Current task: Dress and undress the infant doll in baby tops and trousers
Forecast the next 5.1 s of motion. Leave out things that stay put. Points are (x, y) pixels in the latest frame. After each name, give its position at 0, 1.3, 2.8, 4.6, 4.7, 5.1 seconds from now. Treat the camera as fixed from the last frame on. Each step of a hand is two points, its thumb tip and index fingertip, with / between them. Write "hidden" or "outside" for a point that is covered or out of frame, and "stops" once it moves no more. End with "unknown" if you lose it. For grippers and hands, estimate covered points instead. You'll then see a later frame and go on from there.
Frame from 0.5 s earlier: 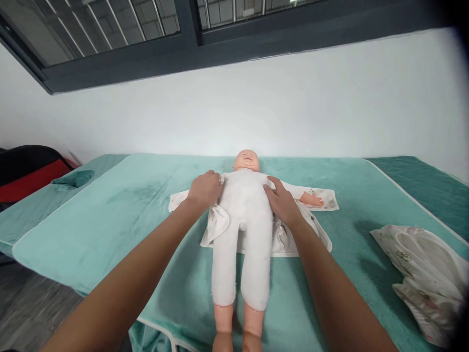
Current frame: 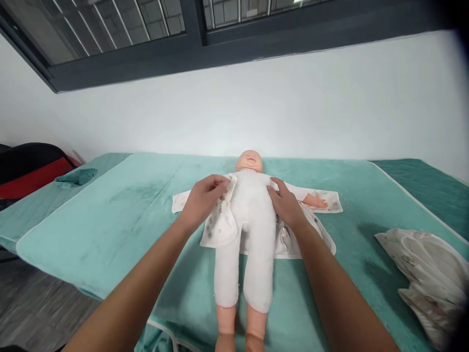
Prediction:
white patterned baby top: (221, 221) (232, 205) (234, 209) (283, 224) (285, 223) (292, 213)
infant doll: (251, 217) (260, 224) (260, 224) (249, 224) (250, 225) (244, 229)
left hand: (230, 183)/(231, 188) (248, 253)/(253, 257) (166, 205)/(171, 195) (279, 181)/(288, 178) (276, 180)/(285, 179) (270, 190)/(273, 181)
right hand: (270, 186)/(270, 179) (254, 174)/(245, 175) (308, 184)/(307, 179) (291, 198)/(302, 201) (297, 192)/(305, 197) (325, 172)/(315, 185)

